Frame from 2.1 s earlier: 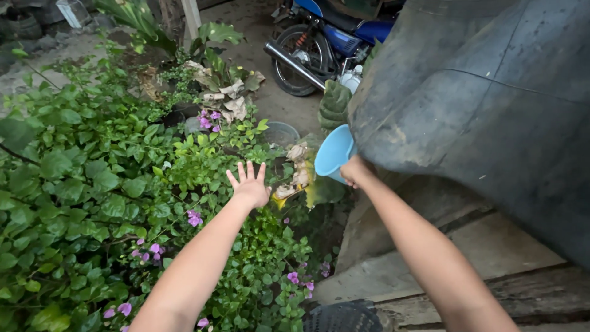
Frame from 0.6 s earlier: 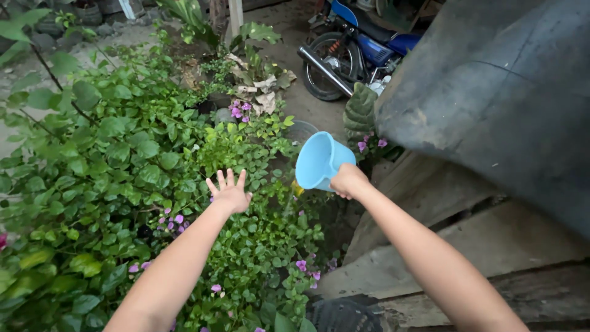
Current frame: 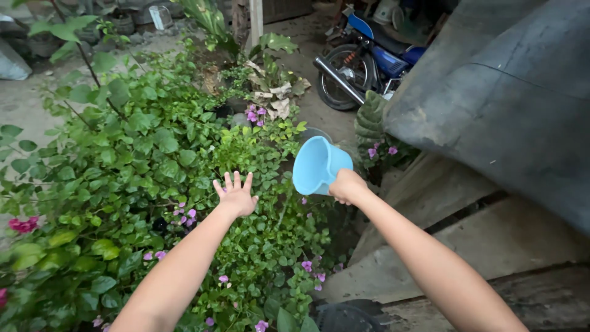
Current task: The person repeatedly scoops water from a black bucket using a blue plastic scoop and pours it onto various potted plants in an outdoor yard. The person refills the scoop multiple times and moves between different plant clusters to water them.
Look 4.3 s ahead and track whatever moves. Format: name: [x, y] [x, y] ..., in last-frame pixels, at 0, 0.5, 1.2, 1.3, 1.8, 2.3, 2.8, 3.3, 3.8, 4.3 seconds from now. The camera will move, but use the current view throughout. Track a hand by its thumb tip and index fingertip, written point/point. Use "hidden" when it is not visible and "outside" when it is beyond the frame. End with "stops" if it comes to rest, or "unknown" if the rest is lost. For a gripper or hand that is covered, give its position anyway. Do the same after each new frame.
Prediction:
light blue plastic scoop: [322, 167] [318, 178] [324, 193] [326, 200] [338, 216] [327, 238] [283, 259] [239, 280] [203, 293] [148, 317]
left hand: [256, 197]/[249, 175] [252, 209]/[243, 185] [255, 227]/[244, 202] [256, 232]/[246, 206] [263, 257]/[252, 229] [248, 284]/[234, 253] [206, 309]/[190, 276] [165, 329]/[146, 296] outside/[112, 321] outside
right hand: [329, 192]/[338, 200] [329, 205]/[339, 213] [338, 223]/[350, 229] [341, 230]/[353, 235] [357, 249]/[367, 248] [347, 271]/[357, 268] [306, 295]/[316, 286] [265, 320]/[277, 298] [236, 331]/[247, 311] outside/[200, 312]

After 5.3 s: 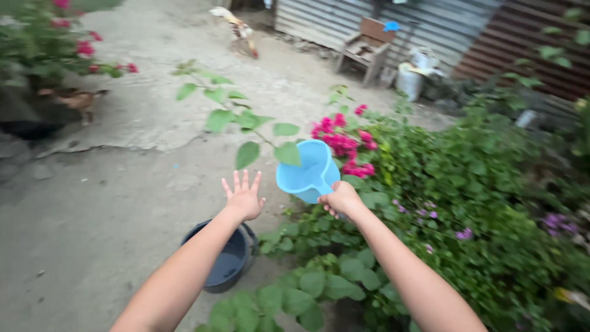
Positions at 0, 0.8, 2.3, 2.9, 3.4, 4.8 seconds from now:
light blue plastic scoop: [308, 172] [216, 165] [216, 88] [252, 84] [294, 93] [393, 117]
left hand: [263, 199]/[258, 174] [172, 201]/[160, 175] [194, 112]/[189, 92] [234, 104]/[238, 86] [277, 113]/[285, 97] [370, 122]/[384, 116]
right hand: [322, 201]/[324, 201] [227, 191]/[232, 194] [217, 109]/[223, 114] [243, 103]/[247, 109] [280, 110]/[281, 116] [366, 128]/[367, 129]

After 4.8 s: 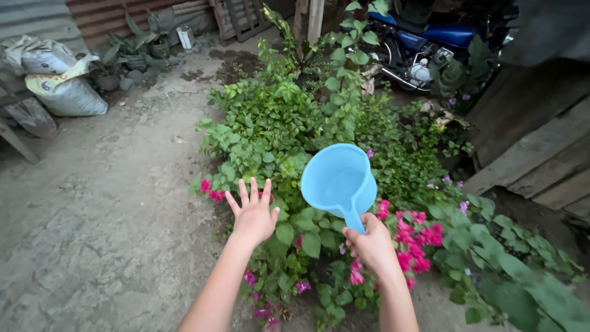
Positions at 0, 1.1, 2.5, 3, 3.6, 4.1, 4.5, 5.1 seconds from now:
light blue plastic scoop: [339, 183] [301, 116] [297, 92] [297, 88] [288, 79] [287, 70] [284, 69] [283, 75]
left hand: [278, 207]/[268, 181] [268, 133]/[263, 114] [262, 110]/[261, 97] unknown
right hand: [347, 229]/[352, 229] [302, 149]/[307, 148] [291, 119]/[298, 117] [287, 112]/[295, 111] [277, 98]/[286, 98] [277, 89]/[284, 90] [275, 89]/[282, 89] [276, 95]/[283, 95]

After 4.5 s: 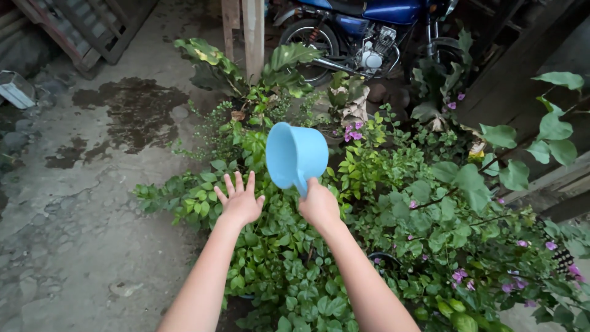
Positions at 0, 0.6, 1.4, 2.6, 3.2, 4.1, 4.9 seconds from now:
light blue plastic scoop: [297, 157] [303, 170] [305, 169] [270, 155] [280, 162] [322, 160] [303, 158]
left hand: [262, 198]/[251, 175] [270, 206]/[259, 183] [269, 208]/[257, 186] [246, 201]/[235, 179] [257, 206]/[246, 183] [287, 209]/[279, 184] [271, 214]/[263, 190]
right hand: [300, 201]/[308, 193] [311, 213]/[318, 205] [314, 213]/[320, 204] [280, 202]/[287, 192] [297, 211]/[303, 200] [332, 216]/[339, 204] [318, 221]/[320, 209]

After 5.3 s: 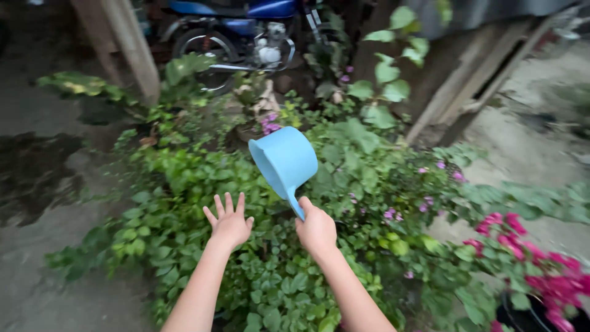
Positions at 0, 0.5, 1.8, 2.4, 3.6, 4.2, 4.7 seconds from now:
light blue plastic scoop: [284, 162] [398, 190] outside outside outside outside [572, 263]
left hand: [251, 219]/[241, 197] [335, 226]/[328, 199] outside outside outside [568, 270]/[562, 242] [563, 284]/[546, 260]
right hand: [298, 222]/[299, 210] [394, 249]/[400, 239] outside outside outside outside outside

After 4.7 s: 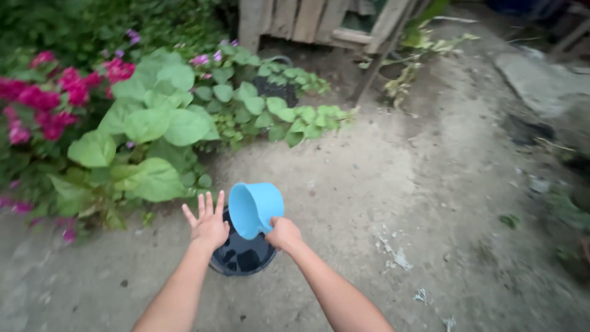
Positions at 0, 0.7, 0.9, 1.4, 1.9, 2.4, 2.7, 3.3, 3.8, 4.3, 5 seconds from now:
light blue plastic scoop: [255, 209] [236, 230] [237, 234] [229, 241] [227, 228] [226, 215] [220, 214] [178, 322] outside outside outside
left hand: [226, 223]/[222, 192] [205, 236]/[200, 211] [205, 235]/[201, 211] [209, 234]/[205, 212] [210, 235]/[209, 211] [209, 236]/[198, 203] [188, 256]/[167, 225] outside/[92, 313] outside outside outside
right hand: [268, 238]/[272, 234] [240, 243]/[242, 243] [237, 246]/[239, 249] [230, 249]/[233, 252] [231, 245]/[238, 246] [225, 239]/[236, 243] [225, 251]/[241, 253] outside outside outside outside

